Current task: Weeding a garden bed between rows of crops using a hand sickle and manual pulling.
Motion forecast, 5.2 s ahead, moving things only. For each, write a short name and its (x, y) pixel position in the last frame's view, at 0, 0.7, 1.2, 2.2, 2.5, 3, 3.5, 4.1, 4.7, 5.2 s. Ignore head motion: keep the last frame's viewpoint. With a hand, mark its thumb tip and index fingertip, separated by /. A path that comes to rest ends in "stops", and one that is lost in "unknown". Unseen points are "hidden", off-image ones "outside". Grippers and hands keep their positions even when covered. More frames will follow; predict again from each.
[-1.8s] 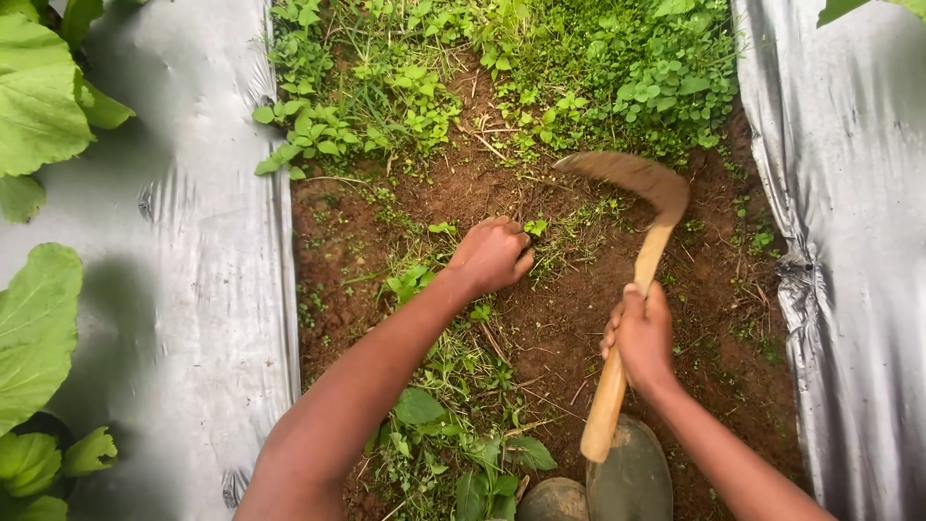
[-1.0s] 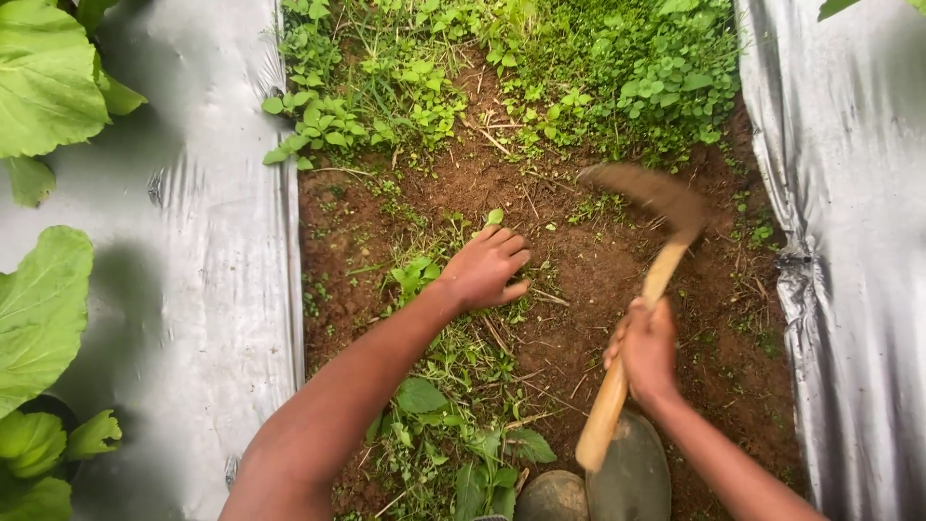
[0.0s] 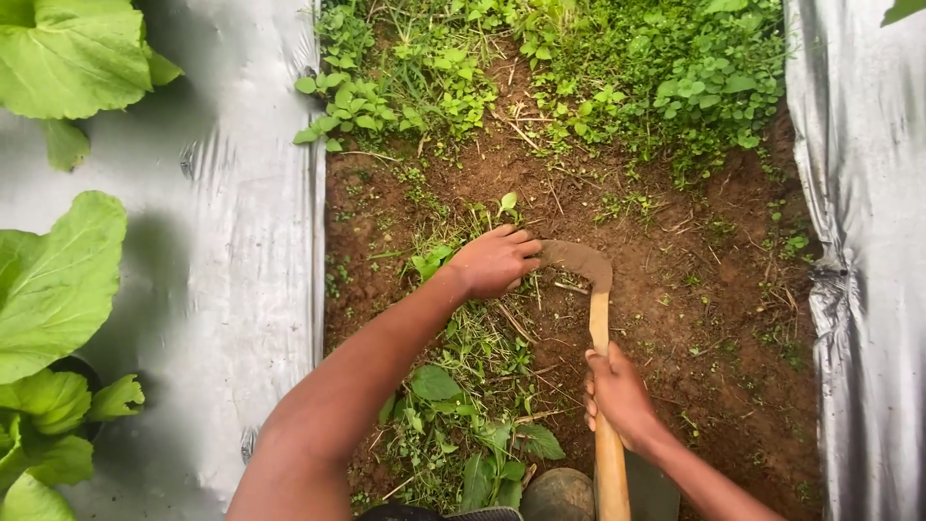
hand sickle with wooden handle: (599, 330) (582, 269) (621, 292) (730, 268) (715, 300) (704, 311) (709, 314) (668, 310) (706, 303) (750, 334)
left hand: (522, 280)/(536, 268) (510, 274)/(504, 245) (517, 293)/(505, 268) (630, 209)/(614, 201) (616, 208)/(604, 211) (568, 235)/(550, 241) (500, 223)/(491, 200) (562, 265)/(568, 226) (602, 234)/(612, 197) (584, 213)/(597, 215)
right hand: (593, 359)/(583, 351) (577, 286)/(568, 291) (607, 320)/(596, 317) (697, 299)/(692, 291) (688, 331)/(681, 333) (672, 338)/(672, 337) (678, 342)/(674, 339) (646, 334)/(640, 327) (678, 330)/(672, 326) (717, 353)/(714, 355)

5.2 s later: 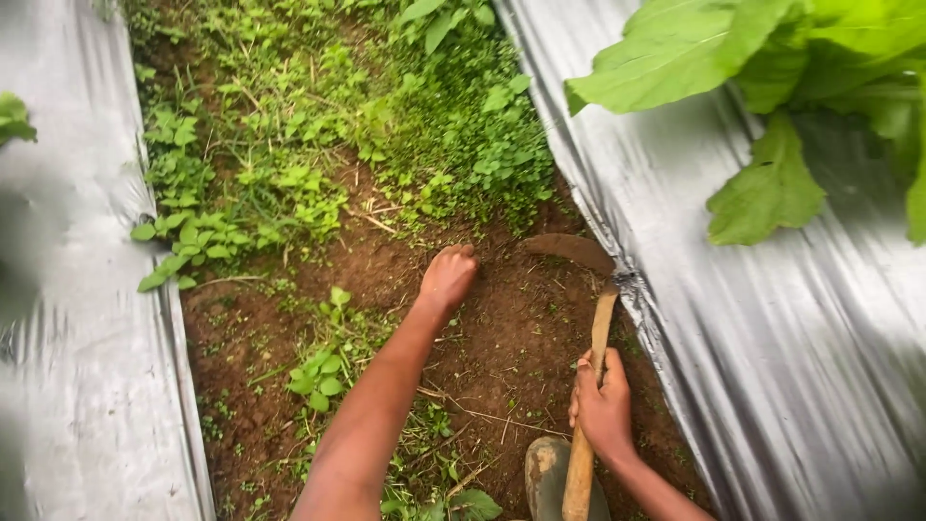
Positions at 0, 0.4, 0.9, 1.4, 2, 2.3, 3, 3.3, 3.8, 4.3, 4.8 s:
hand sickle with wooden handle: (599, 340) (603, 356) (559, 304) (525, 276) (496, 256) (485, 272) (491, 245) (490, 266) (491, 254) (479, 265) (478, 290)
left hand: (455, 275)/(466, 274) (442, 295)/(442, 301) (406, 350)/(390, 345) (403, 333)/(386, 309) (401, 326)/(371, 304) stops
right hand: (583, 363)/(581, 367) (588, 375)/(584, 372) (540, 339)/(541, 316) (516, 298)/(516, 286) (493, 280)/(489, 280) (481, 301)/(479, 302) (484, 272)/(482, 269) (489, 297)/(485, 297) (487, 279)/(485, 280) (476, 289)/(473, 288) (476, 315)/(474, 315)

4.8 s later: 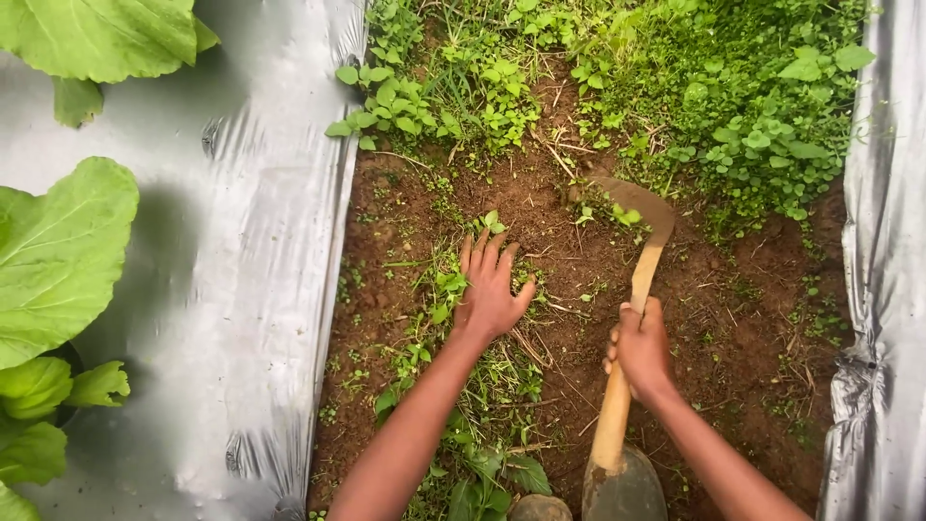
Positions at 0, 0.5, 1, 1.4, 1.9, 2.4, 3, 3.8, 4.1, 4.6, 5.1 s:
hand sickle with wooden handle: (641, 285) (644, 285) (620, 306) (591, 323) (639, 321) (599, 349) (605, 252) (609, 322) (583, 352) (632, 297) (611, 333)
left hand: (532, 279)/(516, 249) (532, 281)/(517, 250) (530, 281)/(517, 251) (542, 291)/(535, 252) (535, 291)/(532, 261) (537, 291)/(540, 251) (539, 294)/(535, 263) (555, 306)/(560, 268) (550, 315)/(553, 290) (565, 324)/(571, 288) (555, 327)/(550, 302)
right hand: (626, 310)/(621, 308) (633, 307)/(627, 305) (607, 334)/(603, 333) (580, 345)/(574, 347) (626, 351)/(620, 347) (588, 375)/(580, 374) (594, 270)/(589, 269) (600, 343)/(592, 342) (576, 369)/(567, 366) (620, 316)/(614, 313) (596, 355)/(589, 349)

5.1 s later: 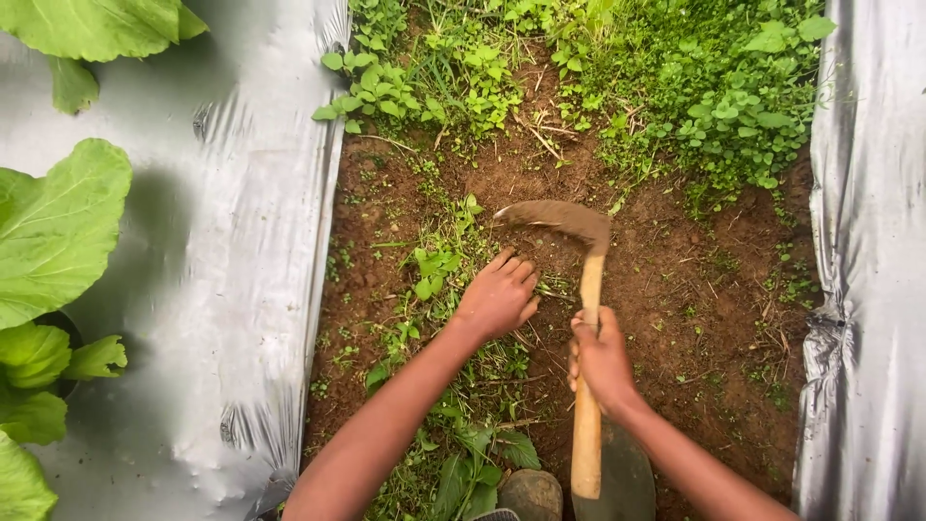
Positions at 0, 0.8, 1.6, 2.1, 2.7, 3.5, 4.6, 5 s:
hand sickle with wooden handle: (590, 304) (627, 290) (628, 129) (615, 112) (569, 171) (585, 146) (569, 185) (588, 138)
left hand: (539, 303)/(534, 280) (525, 307)/(514, 304) (508, 262)/(499, 239) stops
right hand: (576, 325)/(571, 321) (604, 322)/(611, 299) (603, 169)/(611, 147) (585, 160)/(587, 145) (566, 197)/(566, 186) (574, 181)/(576, 170) (572, 213)/(573, 197) (578, 179)/(581, 164)

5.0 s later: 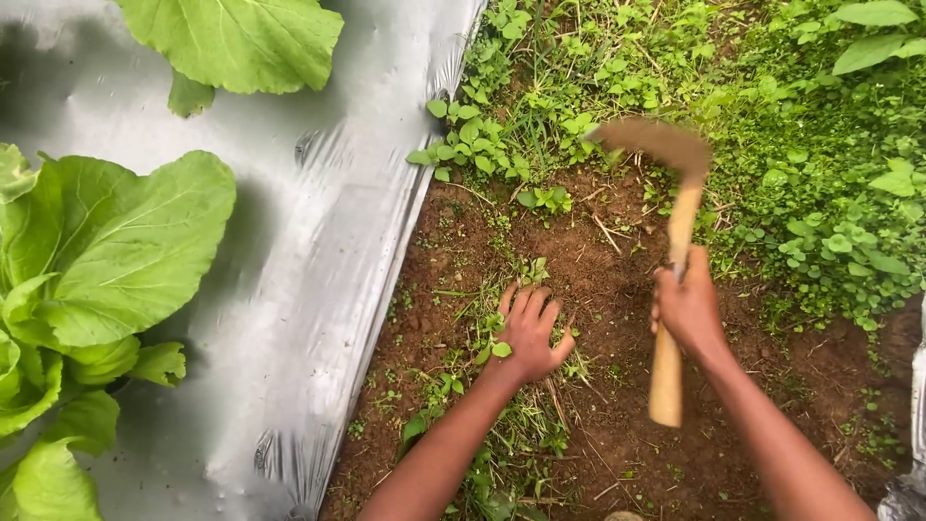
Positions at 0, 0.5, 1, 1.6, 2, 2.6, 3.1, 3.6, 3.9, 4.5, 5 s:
hand sickle with wooden handle: (680, 234) (657, 259) (670, 239) (655, 277) (652, 291) (667, 278) (646, 297) (621, 352) (713, 324) (728, 352) (714, 352)
left hand: (566, 328)/(560, 306) (567, 328)/(560, 305) (567, 328)/(560, 305) (568, 328)/(561, 304) (583, 221)/(538, 213) (547, 237)/(537, 235) (537, 255)/(534, 253) (549, 311)/(550, 298) (596, 322)/(599, 289) (563, 367)/(574, 338) (534, 437)/(529, 431)
right hand: (661, 274)/(666, 257) (652, 289)/(656, 270) (657, 274)/(666, 251) (652, 309)/(657, 283) (645, 324)/(650, 294) (670, 307)/(666, 285) (645, 329)/(643, 309) (613, 381)/(619, 357) (686, 364)/(694, 341) (707, 389)/(714, 371) (698, 390)/(698, 374)

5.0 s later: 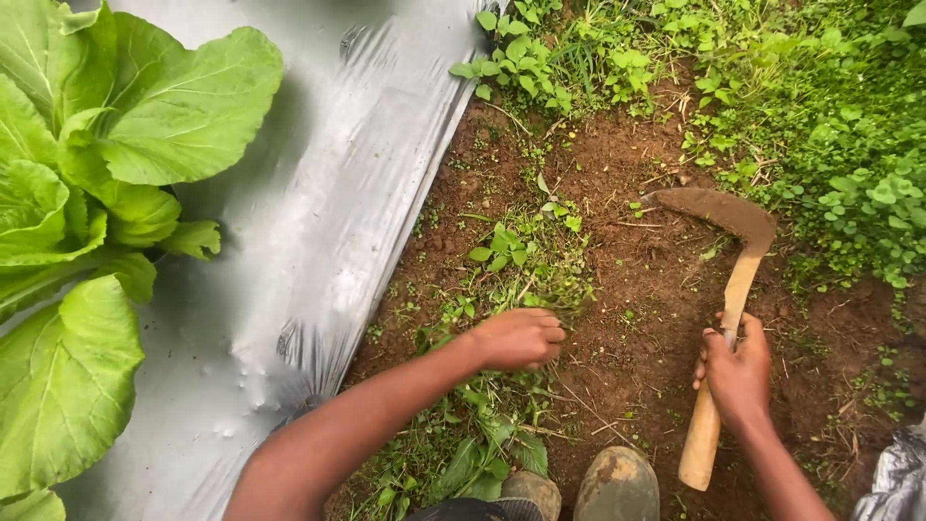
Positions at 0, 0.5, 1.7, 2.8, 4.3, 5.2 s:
hand sickle with wooden handle: (735, 297) (733, 298) outside (655, 159) (647, 140) (653, 161)
left hand: (543, 367)/(538, 361) (565, 374)/(577, 349) (501, 196)/(522, 177) (518, 81)/(519, 84) (509, 111)/(518, 98) (507, 119)/(514, 98)
right hand: (713, 332)/(716, 318) (713, 330)/(712, 327) (844, 69)/(870, 17) (643, 190)/(640, 182) (639, 176)/(634, 168) (639, 203)/(636, 191)

